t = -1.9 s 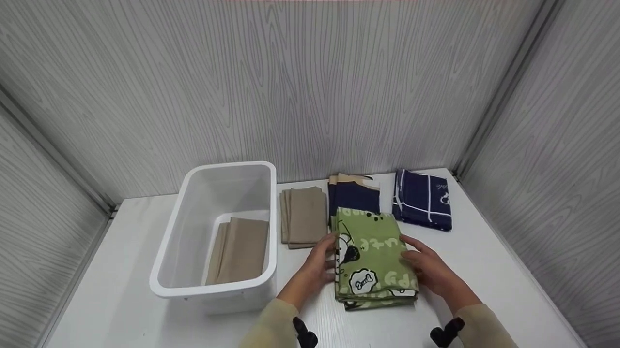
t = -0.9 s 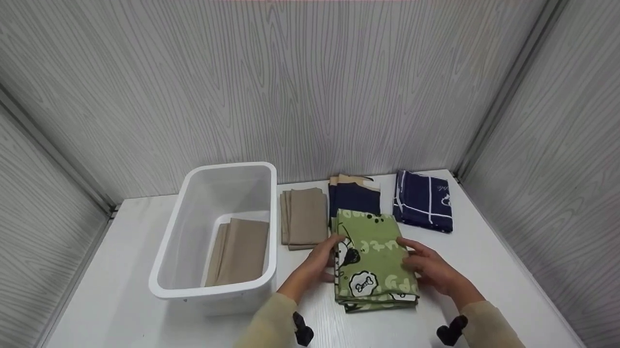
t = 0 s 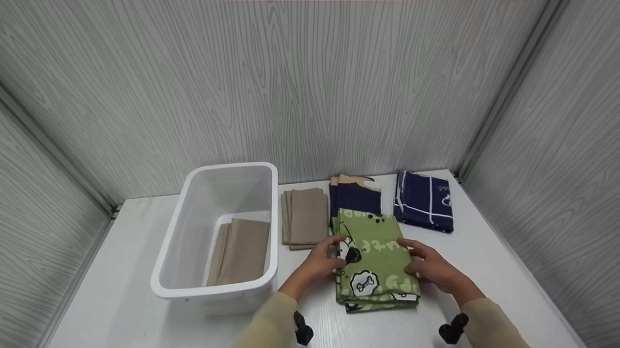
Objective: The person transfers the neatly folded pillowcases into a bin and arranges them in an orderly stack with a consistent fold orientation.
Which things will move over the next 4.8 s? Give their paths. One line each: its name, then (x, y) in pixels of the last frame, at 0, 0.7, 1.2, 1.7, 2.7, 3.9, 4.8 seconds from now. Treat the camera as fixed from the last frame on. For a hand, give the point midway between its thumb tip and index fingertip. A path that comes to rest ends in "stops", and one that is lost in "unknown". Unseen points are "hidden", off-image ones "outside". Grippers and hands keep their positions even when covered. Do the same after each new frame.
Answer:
green cartoon-print pillowcase: (375, 259) (377, 259) (380, 257) (380, 253) (375, 244) (350, 238) (336, 244)
left hand: (342, 244) (342, 243) (346, 240) (346, 237) (338, 229) (310, 223) (292, 228)
right hand: (397, 249) (401, 249) (404, 248) (405, 246) (399, 237) (375, 227) (363, 227)

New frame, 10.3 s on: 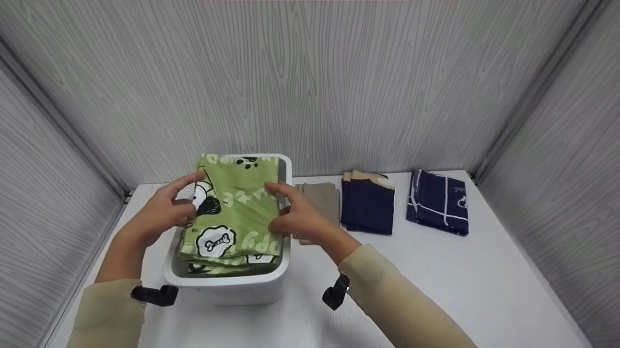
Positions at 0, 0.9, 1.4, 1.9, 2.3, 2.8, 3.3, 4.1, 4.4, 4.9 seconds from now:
green cartoon-print pillowcase: (232, 211) (236, 214) (247, 239) stops
beige folded pillowcase: (322, 206) (322, 206) (322, 206) (322, 206) (322, 206) (322, 206) (319, 215) (318, 221) (319, 226) (318, 232)
left hand: (196, 190) (200, 187) (206, 187) (239, 196) (321, 259) (326, 253) (320, 243) (323, 248) (325, 254) (327, 263)
right hand: (264, 202) (268, 197) (283, 191) (303, 199) (326, 218) (333, 234) (327, 236) (327, 244) (329, 249) (332, 257)

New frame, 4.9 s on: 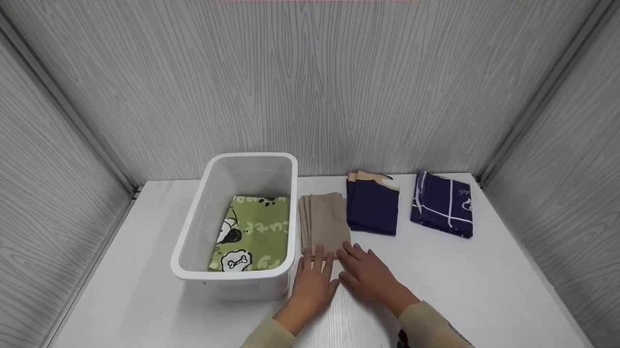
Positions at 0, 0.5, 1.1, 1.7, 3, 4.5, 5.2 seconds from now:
beige folded pillowcase: (325, 225) (326, 233) (331, 245) (333, 254) (337, 267) (358, 270) (358, 273)
left hand: (330, 262) (333, 270) (337, 281) (338, 292) (317, 256) (323, 253) (327, 249)
right hand: (336, 256) (339, 266) (345, 277) (349, 286) (372, 252) (379, 258) (374, 253)

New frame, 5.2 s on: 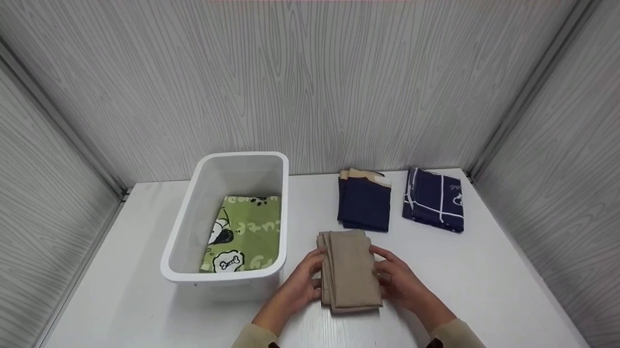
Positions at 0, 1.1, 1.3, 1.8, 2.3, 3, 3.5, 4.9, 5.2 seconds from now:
left hand: (320, 247) (324, 237) (325, 237) (326, 238) (327, 243) (332, 255) stops

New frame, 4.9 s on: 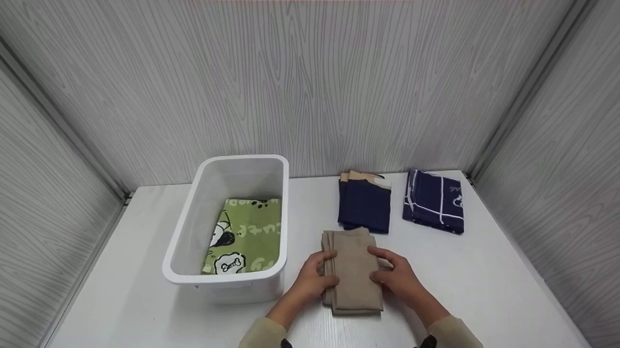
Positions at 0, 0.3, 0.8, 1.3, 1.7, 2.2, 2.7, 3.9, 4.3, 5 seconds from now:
beige folded pillowcase: (352, 271) (355, 268) (358, 260) (358, 252) (358, 246) (355, 240) (351, 233) (338, 224) (334, 224) (326, 222)
left hand: (333, 260) (336, 257) (339, 251) (340, 242) (339, 235) (336, 228) (332, 221) (317, 214) (314, 214) (306, 212)
right hand: (365, 257) (368, 255) (372, 248) (373, 241) (374, 235) (373, 228) (369, 221) (355, 213) (352, 212) (344, 210)

